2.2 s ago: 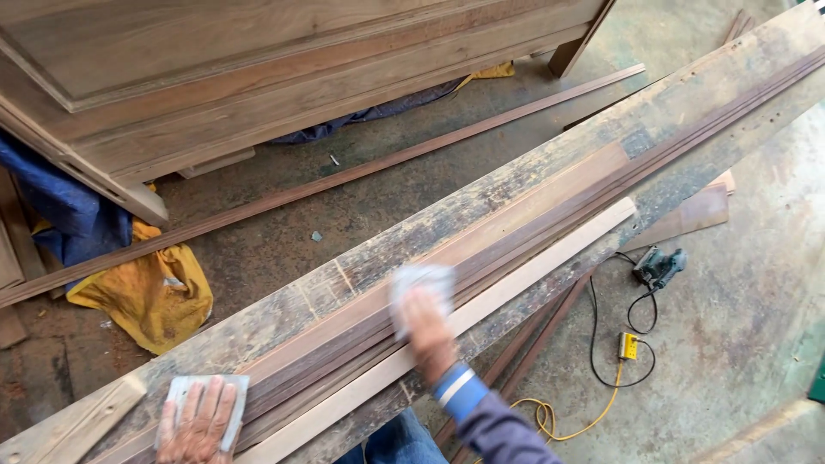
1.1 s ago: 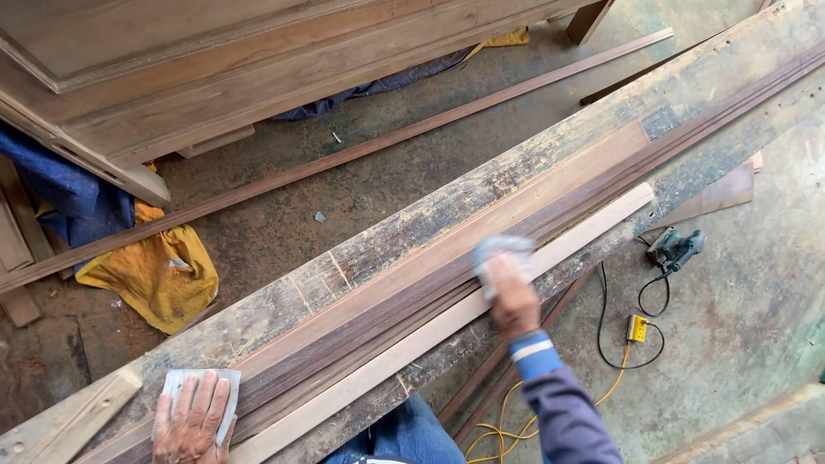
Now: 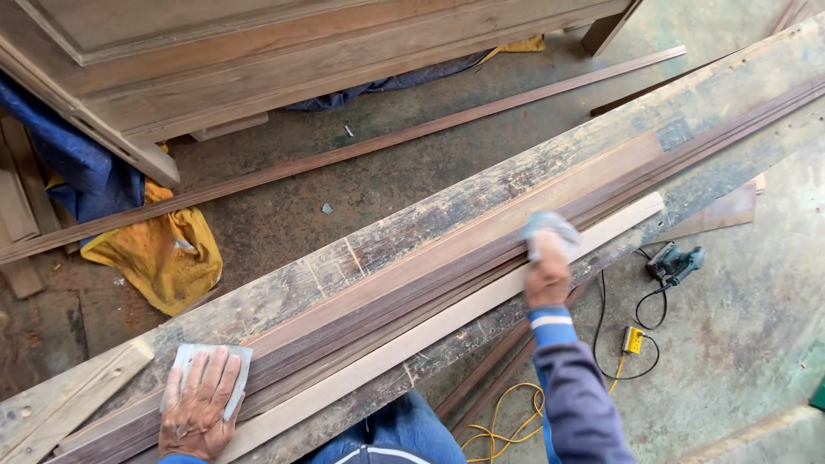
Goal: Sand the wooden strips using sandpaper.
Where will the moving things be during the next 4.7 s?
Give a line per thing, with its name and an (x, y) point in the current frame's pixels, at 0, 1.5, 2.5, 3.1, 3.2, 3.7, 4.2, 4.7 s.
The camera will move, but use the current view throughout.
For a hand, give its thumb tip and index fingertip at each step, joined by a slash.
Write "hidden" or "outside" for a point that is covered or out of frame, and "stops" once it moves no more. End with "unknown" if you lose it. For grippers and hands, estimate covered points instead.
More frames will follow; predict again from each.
gray sandpaper sheet: (211, 376) (208, 384) (160, 410) (420, 294) (350, 330) (418, 296) (454, 274) (468, 267)
folded sandpaper with blue backing: (550, 236) (413, 308) (362, 306) (518, 216) stops
long dark wooden strip: (501, 253) (467, 273) (472, 268) (478, 259) (479, 257) (478, 260) (484, 255) (477, 260)
left hand: (242, 395)/(237, 358) (218, 409)/(233, 368) (146, 442)/(174, 392) (408, 313)/(446, 287) (332, 351)/(379, 320) (410, 317)/(442, 290) (456, 294)/(482, 267) (452, 291)/(485, 264)
right hand: (514, 253)/(512, 237) (405, 327)/(390, 314) (374, 329)/(351, 310) (515, 242)/(504, 218) (513, 241)/(504, 218) (512, 240)/(504, 220) (514, 244)/(503, 219) (513, 247)/(504, 222)

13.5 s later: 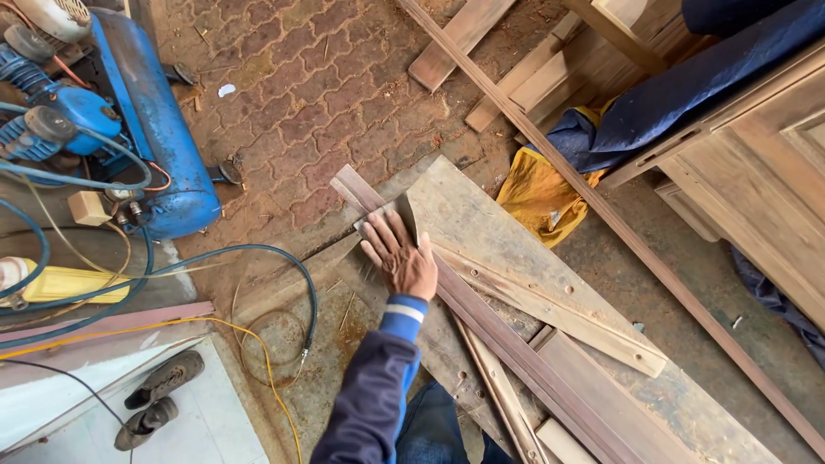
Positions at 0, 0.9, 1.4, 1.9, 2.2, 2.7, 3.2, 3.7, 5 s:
gray sandpaper sheet: (391, 227) (561, 392) (542, 391) (545, 402) (550, 414) (570, 422) (505, 354) (593, 440) outside
left hand: (430, 240)/(392, 218) (552, 421)/(568, 379) (526, 408)/(564, 411) (525, 404)/(564, 428) (524, 405)/(570, 434) (541, 428)/(588, 446) (494, 415)/(507, 350) outside/(615, 444) outside

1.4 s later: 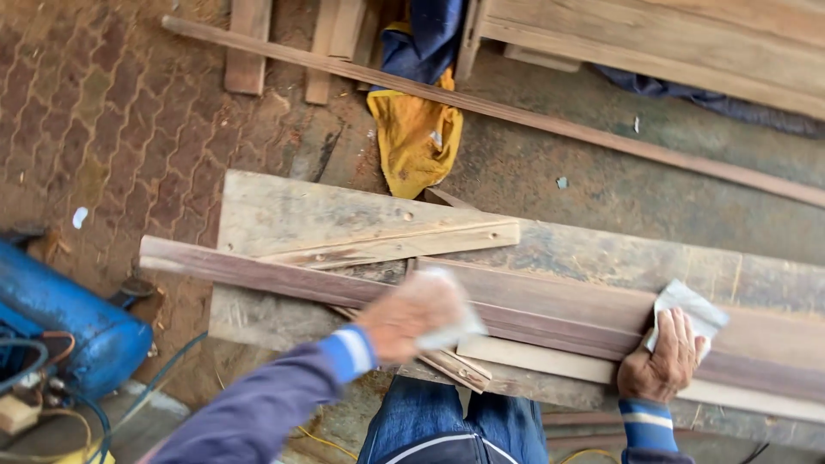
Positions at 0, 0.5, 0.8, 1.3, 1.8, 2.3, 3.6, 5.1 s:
gray sandpaper sheet: (445, 309) (453, 316) (467, 322) (481, 319) (396, 300) (505, 321) (724, 370) (714, 297)
folded sandpaper with blue backing: (687, 318) (693, 324) (691, 323) (690, 318) (685, 310) (681, 320) outside outside
long dark wooden strip: (610, 342) (619, 347) (614, 344) (609, 342) (601, 333) (619, 344) (764, 368) (736, 363)
left hand: (441, 332)/(469, 314) (439, 328)/(478, 327) (443, 329)/(489, 328) (465, 338)/(501, 330) (417, 357)/(393, 296) (493, 363)/(519, 314) (698, 378)/(756, 373) (712, 325)/(708, 307)
right hand: (657, 337)/(661, 313) (659, 344)/(668, 314) (659, 342)/(666, 314) (661, 341)/(661, 321) (657, 341)/(659, 315) (676, 356)/(681, 315) (817, 364)/outside (806, 369)/(821, 348)

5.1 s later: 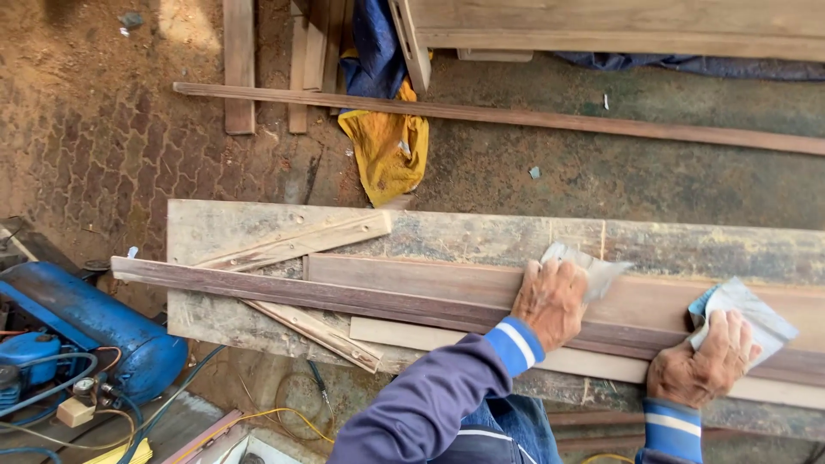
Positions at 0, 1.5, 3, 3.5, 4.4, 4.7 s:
gray sandpaper sheet: (580, 272) (470, 325) (390, 253) (554, 269) (727, 272) (701, 359)
folded sandpaper with blue backing: (744, 321) (730, 324) (743, 324) (745, 326) outside outside
long dark wooden strip: (616, 339) (743, 352) (585, 334) (646, 344) (740, 361) (746, 355)
left hand: (580, 301)/(574, 283) (481, 333)/(496, 333) (382, 267)/(377, 264) (547, 298)/(566, 260) (696, 298)/(761, 267) (691, 389)/(743, 366)
right hand: (702, 343)/(712, 318) (691, 341)/(719, 310) (701, 341)/(711, 313) (689, 351)/(725, 319) (817, 372)/outside (806, 354)/outside

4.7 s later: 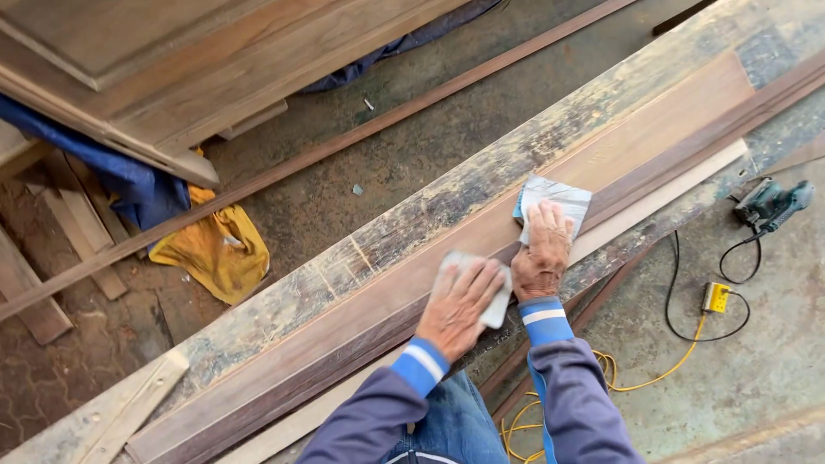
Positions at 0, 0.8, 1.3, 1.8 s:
gray sandpaper sheet: (476, 287) (402, 331) (409, 326) (429, 307)
left hand: (485, 315)/(499, 274) (394, 350)/(427, 320) (392, 338)/(438, 311) (422, 322)/(459, 299)

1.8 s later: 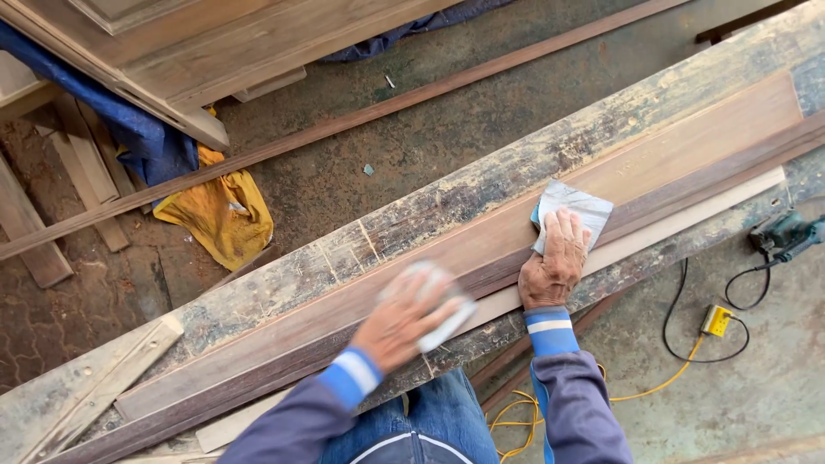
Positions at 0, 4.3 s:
gray sandpaper sheet: (432, 303) outside
left hand: (423, 316)/(464, 299) (27, 432)/outside

